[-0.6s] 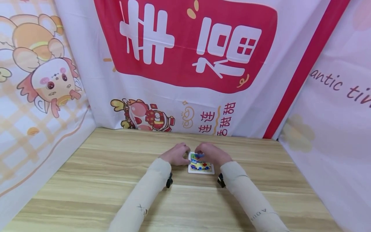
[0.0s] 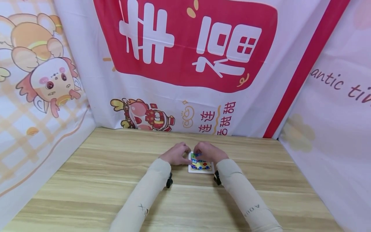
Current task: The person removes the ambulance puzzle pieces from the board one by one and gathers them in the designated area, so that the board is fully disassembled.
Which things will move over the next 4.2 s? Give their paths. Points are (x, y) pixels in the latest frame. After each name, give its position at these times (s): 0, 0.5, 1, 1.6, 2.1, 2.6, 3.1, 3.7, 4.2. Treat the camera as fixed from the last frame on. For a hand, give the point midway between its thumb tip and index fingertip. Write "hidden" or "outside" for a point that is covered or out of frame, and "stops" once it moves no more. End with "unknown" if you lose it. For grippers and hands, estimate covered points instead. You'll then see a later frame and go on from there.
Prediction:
green puzzle piece: (193, 156) (193, 156) (194, 156) (194, 155) (194, 156) (192, 154) (192, 154) (215, 152) (226, 156)
right hand: (192, 158) (193, 157) (192, 157) (193, 155) (194, 155) (192, 152) (191, 151) (214, 149) (225, 152)

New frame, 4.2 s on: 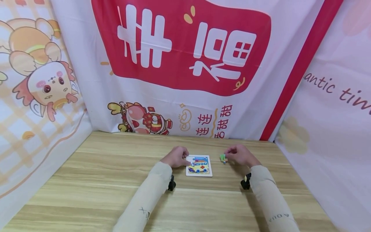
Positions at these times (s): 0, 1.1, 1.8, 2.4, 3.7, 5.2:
right hand: (222, 154) (219, 155) (197, 160) (196, 160) (197, 159) (197, 157)

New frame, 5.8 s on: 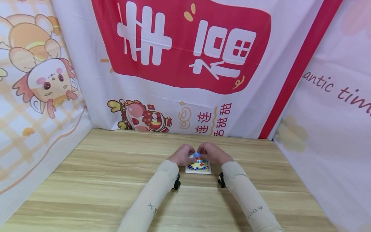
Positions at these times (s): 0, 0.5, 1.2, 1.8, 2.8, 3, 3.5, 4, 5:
blue puzzle piece with red stripe: (197, 155) (198, 155) (201, 153) (201, 153) (206, 154) (205, 154) (218, 150) (236, 155) (235, 158)
right hand: (195, 155) (197, 153) (201, 152) (200, 153) (205, 153) (204, 153) (217, 149) (234, 153) (229, 154)

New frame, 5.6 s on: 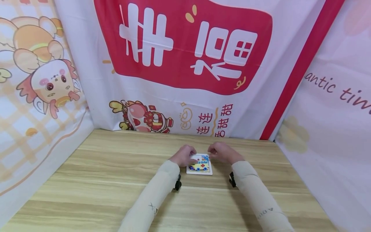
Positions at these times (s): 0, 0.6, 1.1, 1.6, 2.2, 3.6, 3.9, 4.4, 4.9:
blue corner puzzle piece: (205, 157) (205, 158) (205, 157) (207, 156) (233, 154) (250, 161) stops
right hand: (206, 155) (200, 158) (202, 156) (205, 153) (229, 151) (246, 159) (247, 158) (239, 154) (210, 152)

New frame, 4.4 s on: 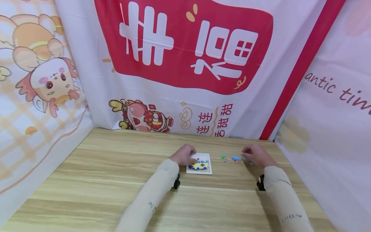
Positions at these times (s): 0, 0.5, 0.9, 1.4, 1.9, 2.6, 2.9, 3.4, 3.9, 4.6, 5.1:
ambulance windshield puzzle piece: hidden hidden (193, 162) (193, 161) (192, 161) (193, 161) (192, 160) (205, 158) (225, 160) (228, 167) (227, 168)
left hand: (194, 157) (193, 157) (189, 161) stops
right hand: (239, 154) (210, 152) (193, 157) (192, 163) (192, 162) (192, 160) (192, 159) (203, 156) (223, 158) (227, 164) (225, 166)

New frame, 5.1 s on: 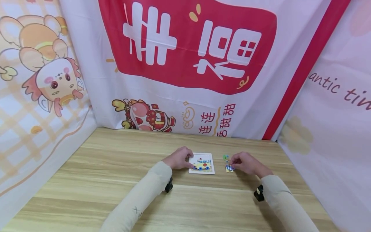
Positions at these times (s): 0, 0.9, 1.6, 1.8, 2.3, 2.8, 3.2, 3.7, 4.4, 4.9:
right hand: (228, 166) (221, 163) (201, 160) (201, 160) (200, 160) (200, 160) (200, 160) (200, 159) (199, 158) (202, 158)

